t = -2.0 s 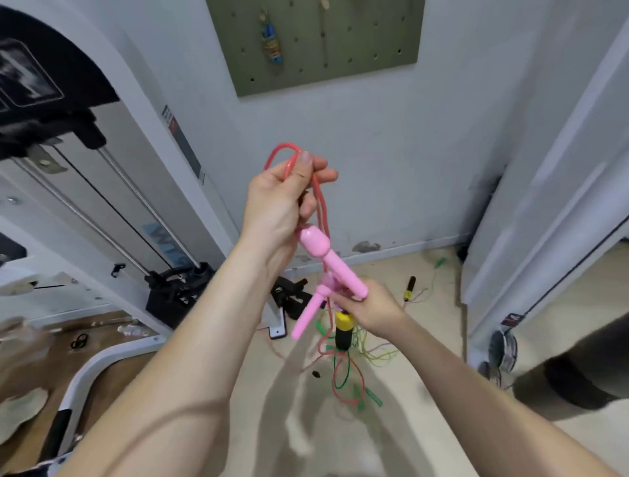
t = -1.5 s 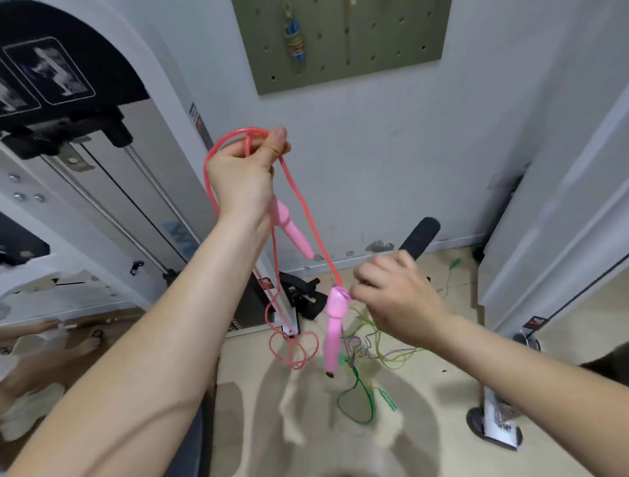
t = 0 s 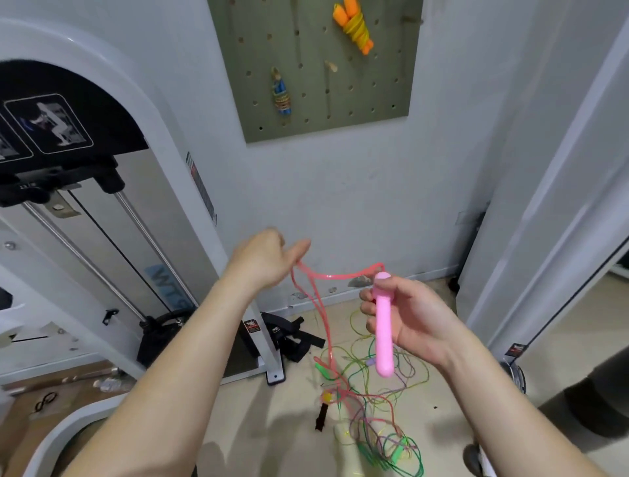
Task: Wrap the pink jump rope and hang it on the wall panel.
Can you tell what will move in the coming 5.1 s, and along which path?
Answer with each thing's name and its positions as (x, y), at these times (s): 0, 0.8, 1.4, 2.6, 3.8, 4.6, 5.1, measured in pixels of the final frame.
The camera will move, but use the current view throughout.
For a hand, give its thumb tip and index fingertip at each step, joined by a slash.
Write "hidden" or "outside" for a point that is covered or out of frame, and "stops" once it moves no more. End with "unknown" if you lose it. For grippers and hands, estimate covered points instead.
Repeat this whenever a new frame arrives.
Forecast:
pink jump rope: (369, 290) (347, 349) (362, 341) (363, 332) (393, 286) (359, 334) (330, 324)
left hand: (305, 240)/(280, 253) (307, 281)/(310, 259) (332, 267)/(350, 285) (353, 345)/(368, 336) (362, 320)/(365, 323) (342, 318)/(338, 319) (335, 299)/(332, 311)
right hand: (373, 283)/(368, 277) (323, 337)/(340, 272) (359, 346)/(331, 319) (400, 357)/(388, 341) (387, 314)/(405, 322) (383, 340)/(383, 343) (336, 283)/(365, 322)

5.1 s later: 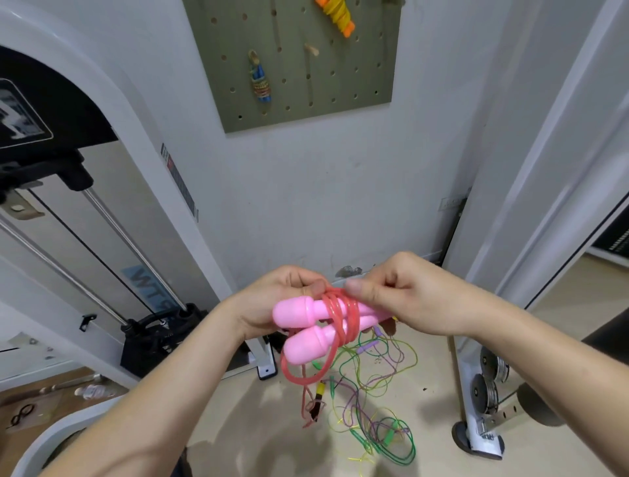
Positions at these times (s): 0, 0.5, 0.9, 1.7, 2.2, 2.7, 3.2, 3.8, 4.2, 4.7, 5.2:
pink jump rope: (329, 323) (350, 257) (357, 270) (345, 325) (362, 260) (362, 348) (356, 358) (336, 299) (353, 244) (337, 324) (332, 292)
left hand: (332, 296)/(329, 308) (356, 296)/(363, 294) (365, 315)/(371, 322) (350, 311)/(350, 305) (381, 322)/(377, 314) (364, 337)/(366, 324) (373, 303)/(367, 316) (354, 314)/(352, 333) (378, 321)/(375, 319) (351, 292)/(338, 292) (353, 285)/(336, 290)
right hand: (336, 281)/(366, 319) (386, 226)/(385, 261) (373, 242)/(386, 263) (369, 253)/(368, 270) (411, 230)/(401, 224) (375, 288)/(361, 283) (364, 280)/(356, 289) (376, 254)/(367, 256) (408, 228)/(393, 218) (357, 270)/(346, 266) (379, 232)/(367, 234)

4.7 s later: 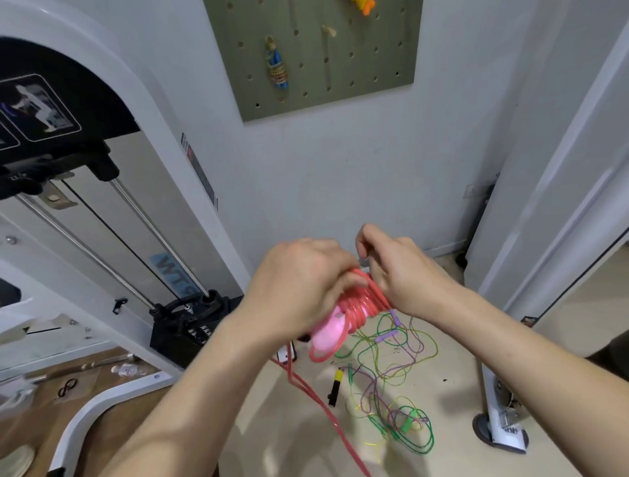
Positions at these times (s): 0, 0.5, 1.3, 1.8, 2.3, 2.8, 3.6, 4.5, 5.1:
pink jump rope: (352, 310) (347, 277) (361, 274) (365, 286) (367, 270) (396, 322) (384, 291) (348, 342) (343, 306)
left hand: (366, 277)/(353, 277) (369, 270)/(352, 276) (333, 366)/(339, 332) (380, 269)/(364, 256) (362, 310)/(365, 289) (364, 279)/(373, 280) (370, 336)/(364, 315) (372, 323)/(355, 327) (342, 301)/(339, 313)
right hand: (373, 256)/(362, 252) (396, 217)/(383, 219) (400, 236)/(390, 233) (396, 237)/(392, 243) (418, 243)/(404, 240) (420, 259)/(414, 272) (416, 265)/(403, 264) (327, 372)/(346, 313) (323, 330)/(319, 279)

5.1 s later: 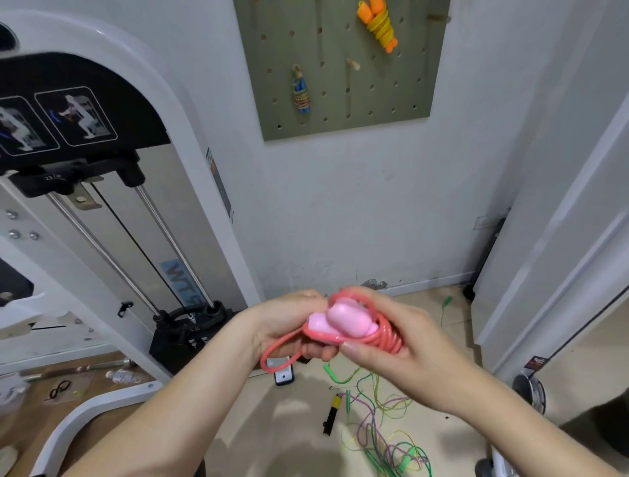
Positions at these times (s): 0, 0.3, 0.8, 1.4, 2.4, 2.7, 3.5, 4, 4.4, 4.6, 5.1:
pink jump rope: (356, 327) (376, 325) (379, 321) (376, 311) (366, 284) (362, 285) (374, 306) (393, 277) (395, 293) (389, 295) (376, 290)
left hand: (354, 322)/(350, 334) (344, 304)/(351, 338) (348, 329)/(355, 322) (369, 329)/(379, 312) (340, 266)/(324, 239) (339, 282)/(321, 251) (377, 334)/(398, 293) (389, 296)/(410, 260) (426, 328)/(410, 317) (387, 286)/(394, 274) (365, 285)/(361, 299)
right hand: (335, 349)/(334, 297) (360, 311)/(356, 315) (368, 287)/(355, 303) (362, 278)/(354, 300) (357, 269)/(349, 294) (349, 269)/(346, 299) (375, 261)/(369, 301) (396, 248)/(385, 295) (390, 255)/(381, 290) (389, 257)/(374, 287) (363, 289)/(373, 300)

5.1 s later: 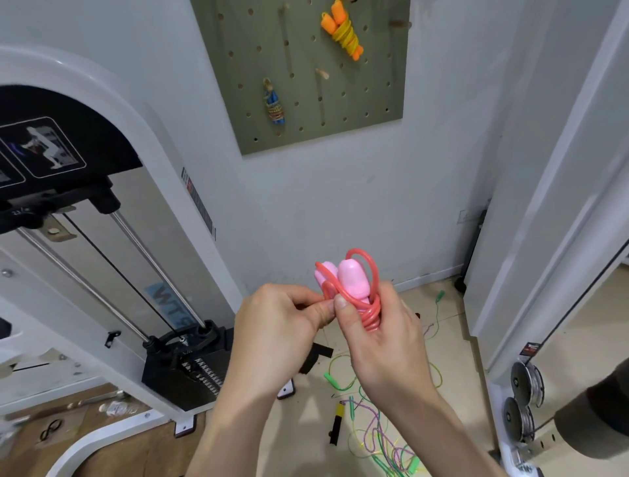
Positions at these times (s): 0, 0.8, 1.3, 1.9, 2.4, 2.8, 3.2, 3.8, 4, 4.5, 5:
pink jump rope: (356, 298) (363, 365) (356, 359) (345, 341) (336, 319) (324, 333) (331, 312) (329, 337) (348, 362) (340, 388) (298, 306)
left hand: (344, 293)/(342, 309) (372, 335)/(332, 330) (343, 323)/(329, 312) (328, 331)/(323, 305) (309, 292)/(297, 286) (297, 309)/(285, 301) (300, 302)/(300, 292) (308, 338)/(300, 346) (303, 342)/(300, 340) (320, 321)/(338, 315) (261, 248)/(273, 237)
right hand: (343, 298)/(355, 308) (349, 325)/(335, 350) (335, 335)/(331, 344) (335, 311)/(327, 328) (317, 312)/(327, 323) (320, 301)/(321, 325) (296, 326)/(307, 303) (312, 345)/(334, 343) (320, 324)/(325, 360) (298, 370)/(325, 393) (269, 325)/(282, 314)

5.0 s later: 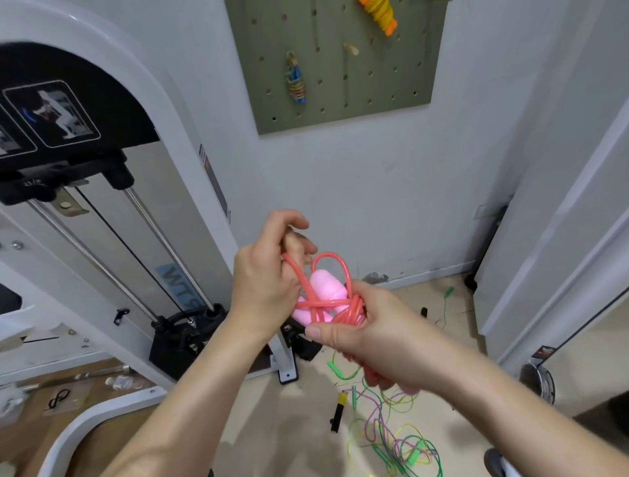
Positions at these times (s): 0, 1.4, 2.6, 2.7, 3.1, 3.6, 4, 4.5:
pink jump rope: (334, 305) (455, 233) (366, 108) (369, 94) (372, 73) (359, 76) (354, 70) (352, 71)
left hand: (294, 239)/(307, 227) (435, 245)/(441, 238) (342, 81)/(348, 80) (346, 66)/(351, 66) (358, 44)/(362, 43) (347, 49)/(350, 46) (343, 43)/(343, 40) (328, 113)/(340, 103)
right hand: (304, 325)/(319, 314) (445, 235)/(440, 236) (351, 84)/(351, 88) (355, 71)/(355, 76) (370, 52)/(369, 56) (356, 57)/(358, 58) (355, 68)/(350, 56) (369, 121)/(365, 113)

